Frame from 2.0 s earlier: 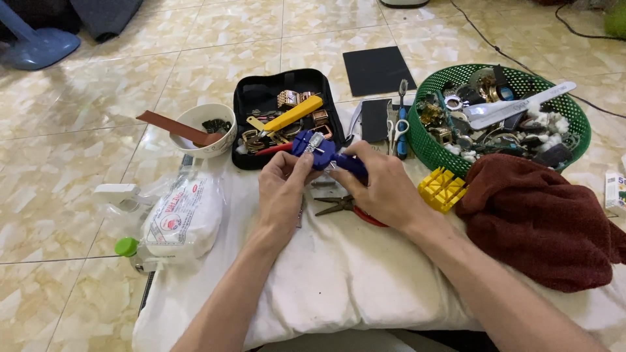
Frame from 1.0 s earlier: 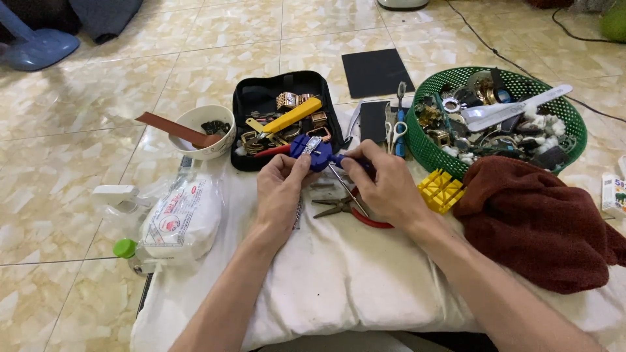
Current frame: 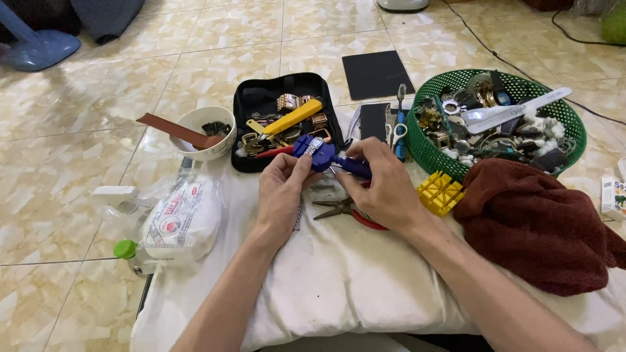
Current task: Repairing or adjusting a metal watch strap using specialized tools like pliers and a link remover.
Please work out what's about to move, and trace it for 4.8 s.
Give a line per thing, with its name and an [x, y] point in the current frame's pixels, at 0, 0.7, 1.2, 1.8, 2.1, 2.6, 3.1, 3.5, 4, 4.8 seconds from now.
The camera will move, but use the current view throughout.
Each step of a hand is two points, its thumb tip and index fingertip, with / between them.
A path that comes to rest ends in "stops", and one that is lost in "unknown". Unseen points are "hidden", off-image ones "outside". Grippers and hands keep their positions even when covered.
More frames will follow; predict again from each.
blue link remover tool: [327, 156] [349, 148] [353, 145] stops
silver metal watch strap: [312, 149] [295, 168] [288, 166] [292, 155] [293, 171] [300, 174] [306, 174] [307, 176] [306, 176] [299, 181]
red-handled pliers: [346, 206] [346, 206] [346, 206] [346, 206] [340, 202] [339, 163] [346, 174] stops
small metal watch hammer: [335, 174] [335, 174] [334, 176] [335, 160] [331, 157] stops
left hand: [308, 156]/[308, 167] [314, 161]/[304, 166] [304, 160]/[297, 157] [298, 159]/[294, 156] [310, 172]/[304, 164] [315, 176]/[310, 170] [316, 180]/[312, 176] [318, 180]/[314, 177] stops
right hand: [341, 175]/[347, 156] [354, 159]/[365, 153] [351, 192]/[346, 184] [351, 179]/[351, 173] [334, 211]/[340, 203] [343, 174]/[339, 165] [335, 193]/[347, 172] [338, 182]/[339, 171] [342, 187]/[347, 176] [342, 188]/[346, 178]

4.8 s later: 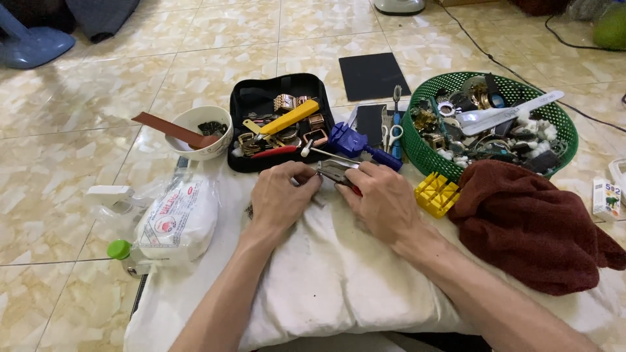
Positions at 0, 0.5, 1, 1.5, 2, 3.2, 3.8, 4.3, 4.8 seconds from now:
silver metal watch strap: [299, 181] [305, 184] [297, 179] [282, 184] [290, 185] [289, 171] [302, 182] [302, 182] [324, 183]
red-handled pliers: [343, 175] [345, 169] [343, 173] [334, 187] [336, 193] [341, 184] [343, 174] stops
left hand: [318, 179]/[317, 178] [316, 183]/[320, 177] [308, 179]/[314, 171] [293, 158]/[297, 151] [292, 157]/[297, 151] [268, 146]/[265, 139] [287, 154]/[288, 144] [293, 157]/[294, 149] [318, 171]/[321, 162]
right hand: [342, 188]/[346, 178] [340, 180]/[345, 170] [340, 183]/[343, 172] [331, 193]/[344, 189] [338, 200]/[340, 194] [335, 194]/[339, 181] [339, 186]/[343, 172] [336, 189]/[338, 177] [337, 183]/[338, 171]

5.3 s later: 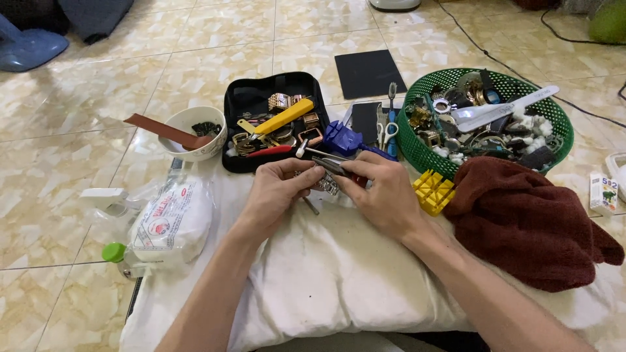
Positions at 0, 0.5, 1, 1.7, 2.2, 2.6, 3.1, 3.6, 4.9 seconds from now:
silver metal watch strap: [326, 182] [325, 179] [322, 182] [325, 180] [319, 179] [301, 181] [324, 177] [310, 165] [289, 153]
red-handled pliers: [339, 168] [340, 167] [338, 163] [338, 163] [336, 164] [337, 165] [338, 164] [338, 165] [323, 214]
left hand: [322, 169]/[320, 165] [320, 166]/[318, 160] [318, 152]/[320, 161] [318, 158]/[319, 164] [312, 153]/[314, 162] [304, 155]/[312, 160] [309, 155]/[311, 156] [298, 158]/[295, 155] [265, 152]/[261, 148]

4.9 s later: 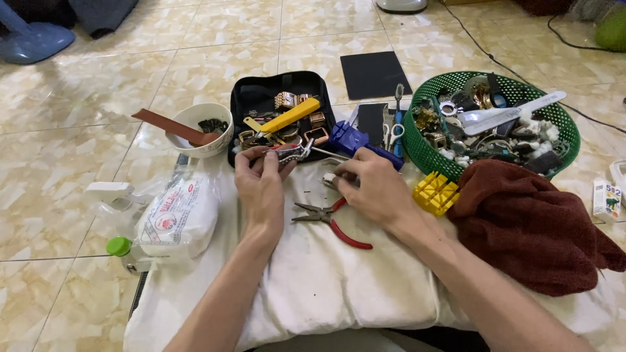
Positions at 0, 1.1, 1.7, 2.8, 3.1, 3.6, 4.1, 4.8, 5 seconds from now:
blue link remover tool: [356, 143] [356, 143] [356, 143] [358, 140] [328, 134] [293, 135] [286, 131] [256, 119] [256, 119]
silver metal watch strap: [292, 154] [266, 158] [275, 162] [305, 192] stops
red-handled pliers: [326, 214] [326, 214] [346, 196] [367, 190] stops
yellow strap holder block: [436, 194] [436, 194] [436, 194] [436, 194] [436, 194] [436, 194] [401, 189] [351, 182] [337, 180]
short silver strap piece: [330, 179] [283, 187] stops
left hand: [268, 152]/[264, 148] [253, 160]/[246, 156] [262, 159]/[255, 154] [305, 166]/[306, 167] [297, 163]/[296, 161] [300, 171]/[293, 152] [285, 151]/[260, 121] [306, 147]/[294, 118] [315, 192]/[325, 138]
right hand: [341, 182]/[337, 173] [326, 176]/[318, 173] [343, 205]/[344, 194] [380, 160]/[372, 161] [352, 146]/[344, 151] [370, 158]/[363, 143] [414, 197]/[395, 175] [372, 170]/[354, 161] [329, 195]/[310, 182]

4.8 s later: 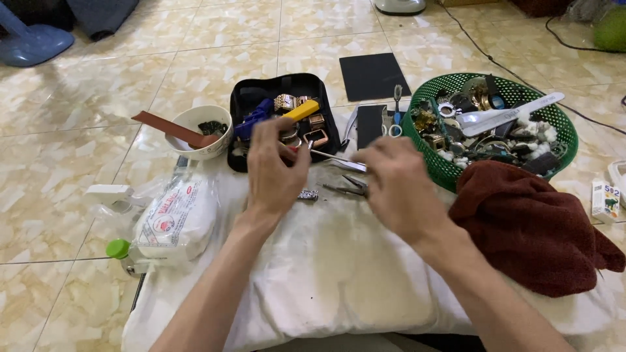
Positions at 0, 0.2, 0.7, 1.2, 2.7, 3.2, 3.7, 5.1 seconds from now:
silver metal watch strap: [306, 195] [306, 195] [306, 195] [306, 195] [306, 195] [306, 195] [306, 195] [281, 184]
red-handled pliers: [362, 190] [362, 190] [366, 188] [364, 166] [379, 177] stops
yellow strap holder block: [344, 182] [332, 180] [332, 182] [304, 159] [285, 145] [289, 148] [327, 179] [327, 229]
left hand: [303, 147]/[291, 119] [313, 193]/[322, 139] [328, 207]/[326, 159] [309, 181]/[291, 141] [291, 161]/[269, 141] [297, 162]/[271, 139] [318, 202]/[308, 152] [286, 169]/[282, 163]
right hand: [369, 170]/[351, 161] [326, 195]/[307, 183] [364, 200]/[346, 168] [366, 177]/[364, 171] [291, 216]/[298, 210] [328, 184]/[318, 174] [326, 200]/[320, 154] [309, 191]/[307, 196]

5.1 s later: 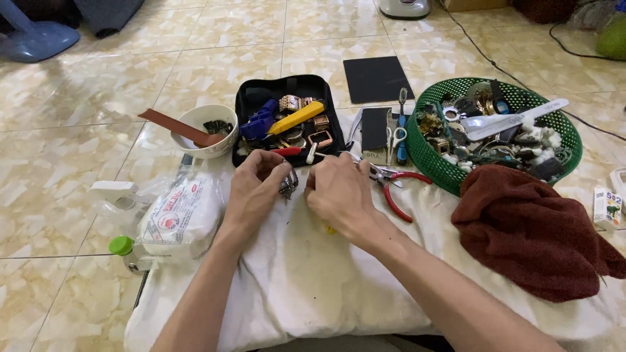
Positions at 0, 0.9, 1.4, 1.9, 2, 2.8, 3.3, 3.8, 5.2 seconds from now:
silver metal watch strap: [289, 182] [289, 174] [289, 174] [294, 162] [295, 162] [303, 161] [311, 175] [310, 203] [313, 197]
yellow strap holder block: [330, 229] [330, 229] [334, 211] [316, 205] [316, 205] [316, 205] [316, 205] [316, 205] [315, 199]
left hand: [290, 168]/[285, 162] [287, 165]/[284, 161] [287, 165]/[284, 158] [287, 160]/[287, 151] [287, 160]/[287, 150] [278, 161]/[290, 155] [281, 172]/[290, 177] [282, 193]/[284, 204] [295, 210]/[293, 200]
right hand: [312, 191]/[310, 196] [285, 220]/[288, 217] [340, 227]/[312, 194] [304, 180]/[304, 161] [296, 185]/[295, 167] [326, 161]/[318, 155] [333, 184]/[326, 174] [332, 201]/[324, 194] [333, 211]/[317, 177]

